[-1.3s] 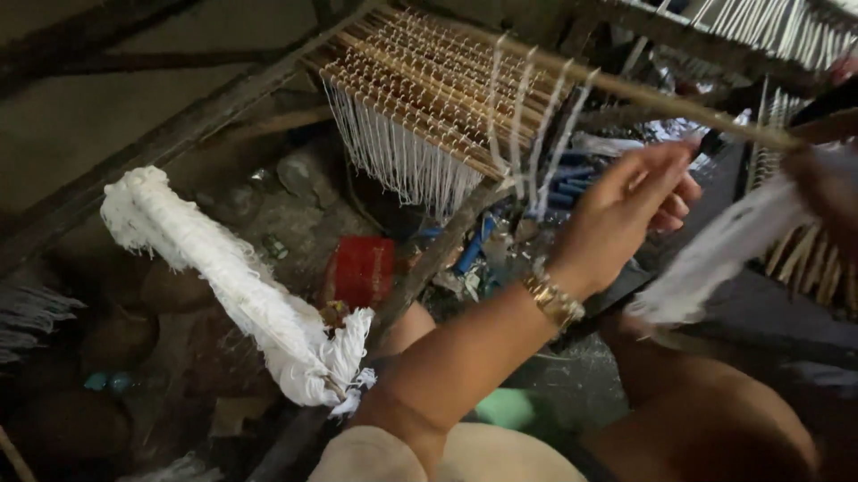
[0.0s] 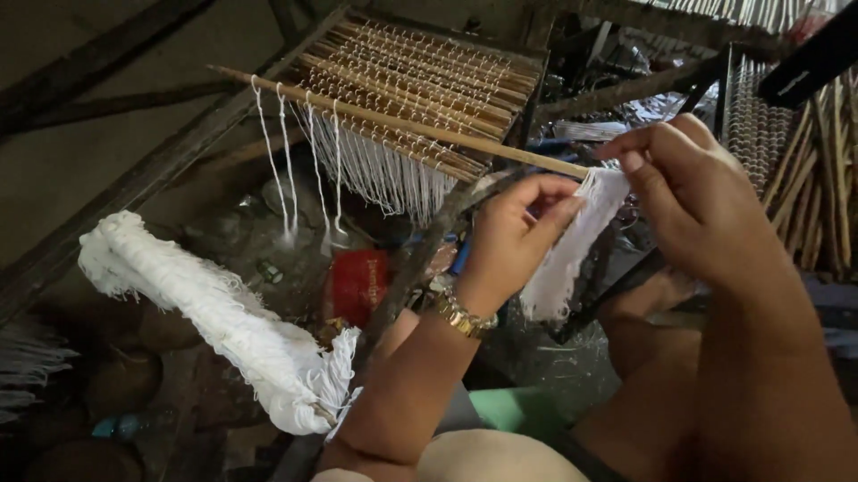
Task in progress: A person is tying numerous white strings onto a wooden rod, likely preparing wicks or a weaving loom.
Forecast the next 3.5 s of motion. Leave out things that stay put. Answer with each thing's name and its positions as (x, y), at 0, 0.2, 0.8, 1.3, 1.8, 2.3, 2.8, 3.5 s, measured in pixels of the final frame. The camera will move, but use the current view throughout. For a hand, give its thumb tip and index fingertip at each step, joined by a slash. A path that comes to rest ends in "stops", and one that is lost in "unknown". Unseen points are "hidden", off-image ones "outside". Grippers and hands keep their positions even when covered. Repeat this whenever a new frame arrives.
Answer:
wooden rod with hanging white strings: (409, 126) (398, 133) (387, 107) (387, 113) (371, 105) (376, 102) (373, 117) (377, 119)
left hand: (577, 204)/(579, 192) (559, 191)/(567, 193) (530, 173)/(535, 177) (559, 200)/(561, 192) (569, 200)/(563, 204) (546, 190)/(553, 177) (546, 196)/(560, 193) (519, 188)/(538, 184)
right hand: (630, 157)/(601, 155) (588, 181)/(597, 178) (593, 172)/(593, 164) (641, 180)/(594, 170) (596, 167)/(604, 181) (587, 177)/(602, 176) (582, 180)/(593, 183) (584, 185)/(597, 182)

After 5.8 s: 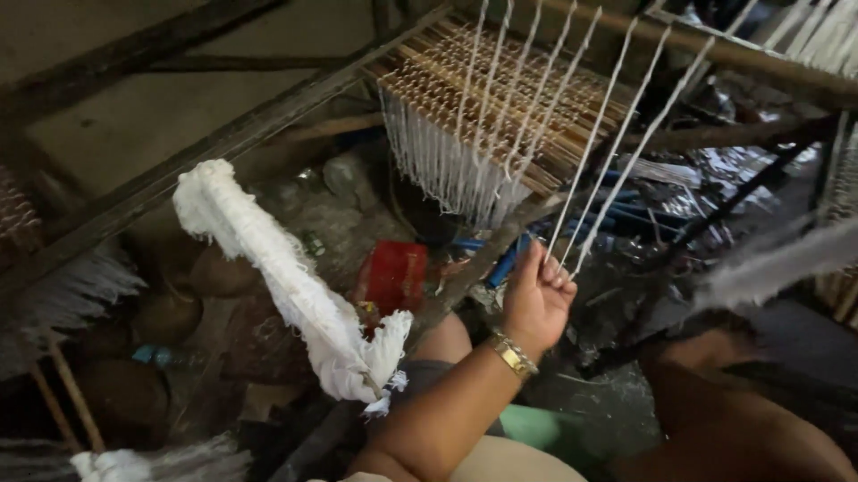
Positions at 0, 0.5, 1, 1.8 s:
wooden rod with hanging white strings: hidden hidden (615, 112) (489, 117)
small bundle of white strings: hidden hidden (729, 278) (656, 267)
left hand: (536, 240)/(545, 260) (622, 275)/(626, 267) (519, 115)/(522, 58) (660, 217)/(664, 220)

